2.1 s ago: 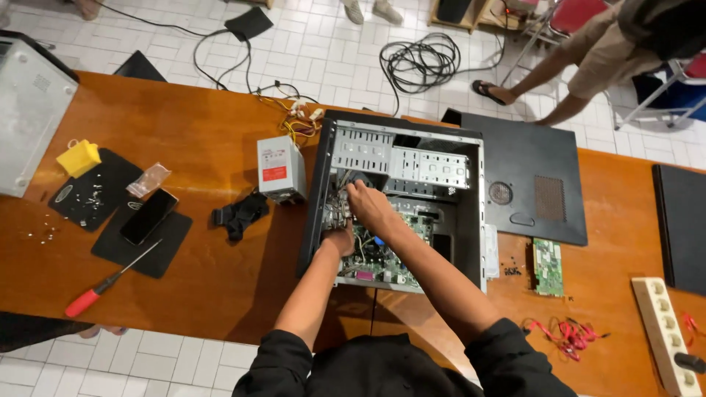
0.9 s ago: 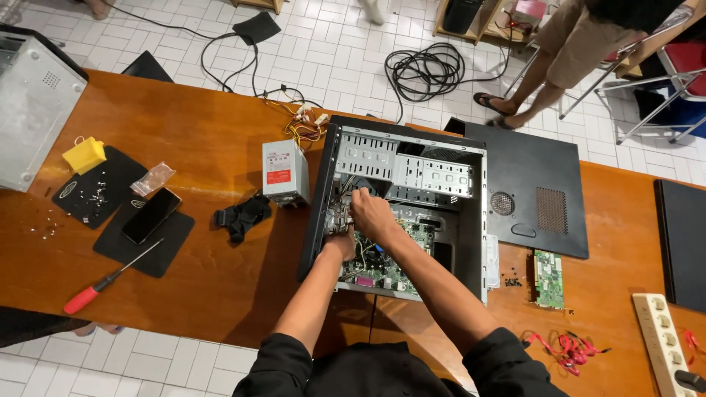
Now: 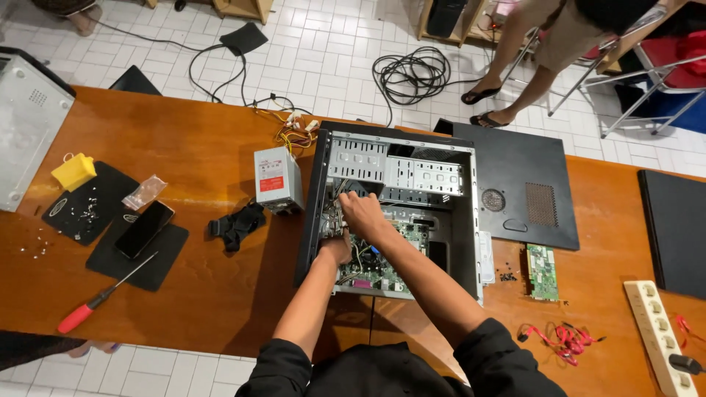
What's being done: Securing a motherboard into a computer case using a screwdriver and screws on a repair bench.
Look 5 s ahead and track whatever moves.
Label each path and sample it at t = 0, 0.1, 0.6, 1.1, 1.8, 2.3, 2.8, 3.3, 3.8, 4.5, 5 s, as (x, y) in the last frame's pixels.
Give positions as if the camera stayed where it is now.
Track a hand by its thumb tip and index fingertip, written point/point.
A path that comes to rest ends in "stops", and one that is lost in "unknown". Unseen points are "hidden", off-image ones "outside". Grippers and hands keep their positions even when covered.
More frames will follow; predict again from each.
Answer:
red and white striped screwdriver: hidden hidden (353, 217) (532, 304) (526, 331) (509, 343) (546, 338) (546, 308) (520, 308) (534, 295) (511, 276)
left hand: (350, 253)/(345, 231) (351, 253)/(345, 230) (345, 252)/(345, 230) (342, 247)/(345, 230) (394, 264)/(389, 247) (391, 263)/(384, 243) (395, 261)/(389, 244) (392, 258)/(385, 241) (391, 265)/(384, 241) stops
right hand: (346, 217)/(346, 204) (346, 221)/(344, 204) (354, 226)/(356, 210) (547, 306)/(536, 295) (532, 352)/(523, 339) (505, 347)/(495, 353) (529, 331)/(531, 338) (534, 296)/(534, 299) (507, 301)/(506, 307) (519, 289)/(521, 288) (503, 277)/(507, 275)

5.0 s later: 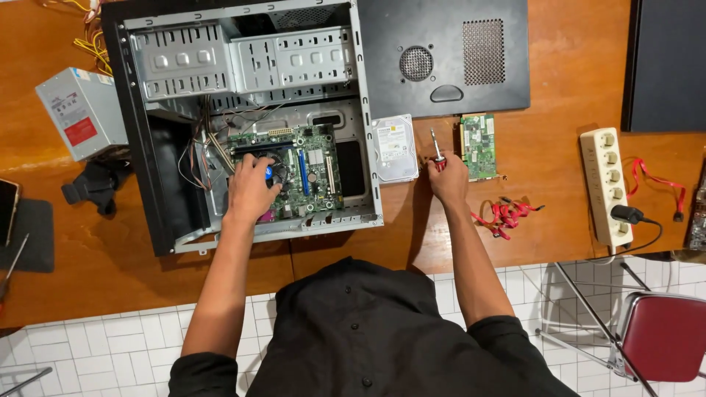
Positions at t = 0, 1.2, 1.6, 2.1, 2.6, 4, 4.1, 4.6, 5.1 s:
red and white striped screwdriver: (439, 160) (433, 169) (440, 169) (432, 163) (457, 186) (353, 268) (354, 265) (348, 251) (323, 262)
left hand: (278, 186)/(270, 164) (280, 183)/(272, 164) (279, 183)/(271, 164) (280, 181)/(271, 164) (297, 174)/(291, 159) (288, 241)/(293, 232) (289, 238)/(293, 228) (296, 225)/(298, 216) (278, 215)/(287, 215)
right hand: (429, 163)/(434, 159) (420, 172)/(424, 167) (429, 170)/(431, 167) (427, 162)/(430, 163) (434, 175)/(434, 174) (351, 278)/(336, 252) (348, 274)/(335, 248) (342, 260)/(331, 239) (314, 263)/(332, 251)

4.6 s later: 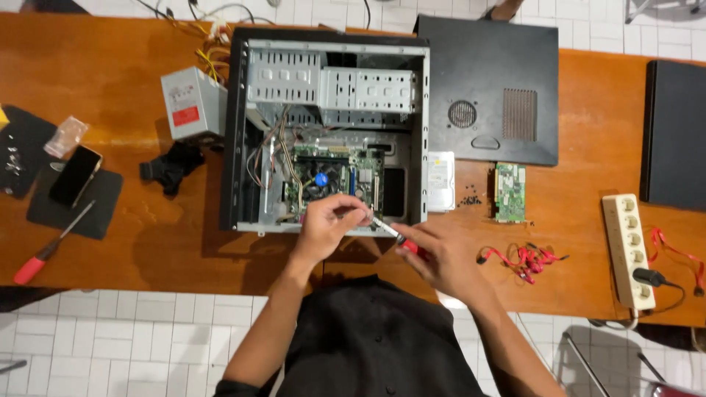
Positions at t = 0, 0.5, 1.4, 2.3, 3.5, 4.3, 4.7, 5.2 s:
red and white striped screwdriver: (406, 244) (381, 251) (378, 215) (416, 176) (373, 205) (378, 206) (373, 208) (371, 209)
left hand: (366, 212)/(368, 206) (350, 203)/(356, 206) (332, 177)/(336, 172) (312, 180)/(308, 168) (299, 189)/(290, 183) (297, 202)/(281, 197) stops
right hand: (398, 252)/(393, 231) (373, 251)/(390, 243) (397, 234)/(396, 224) (436, 188)/(441, 173) (377, 216)/(379, 198) (380, 215)/(385, 197) (376, 218)/(381, 201) (374, 217)/(378, 201)

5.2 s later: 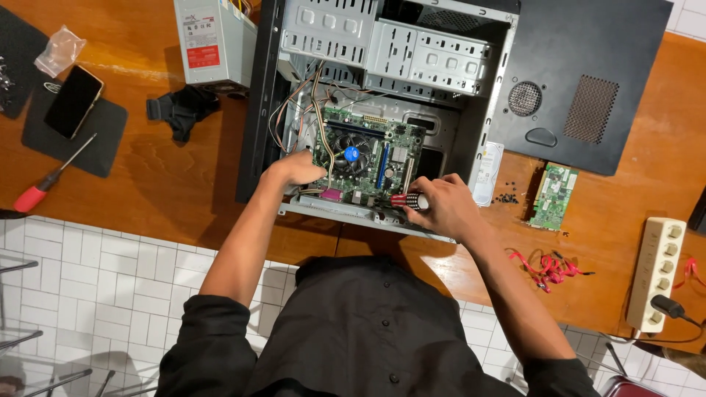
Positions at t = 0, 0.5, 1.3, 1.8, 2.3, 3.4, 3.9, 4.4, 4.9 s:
red and white striped screwdriver: (404, 201) (391, 206) (387, 201) (388, 204) (395, 208) (388, 215) stops
left hand: (325, 174)/(307, 157) (321, 173)/(310, 169) (385, 217)/(385, 197) (393, 230)/(395, 201) (385, 237)/(399, 193) (390, 242)/(389, 195) (389, 234)/(389, 196) stops
right hand: (406, 210)/(414, 193) (384, 218)/(395, 199) (370, 212)/(401, 202) (385, 211)/(389, 208) (387, 213)/(384, 208) (384, 212)/(395, 213) (382, 215)/(389, 202) (385, 214)/(391, 202) (390, 213)/(386, 199)

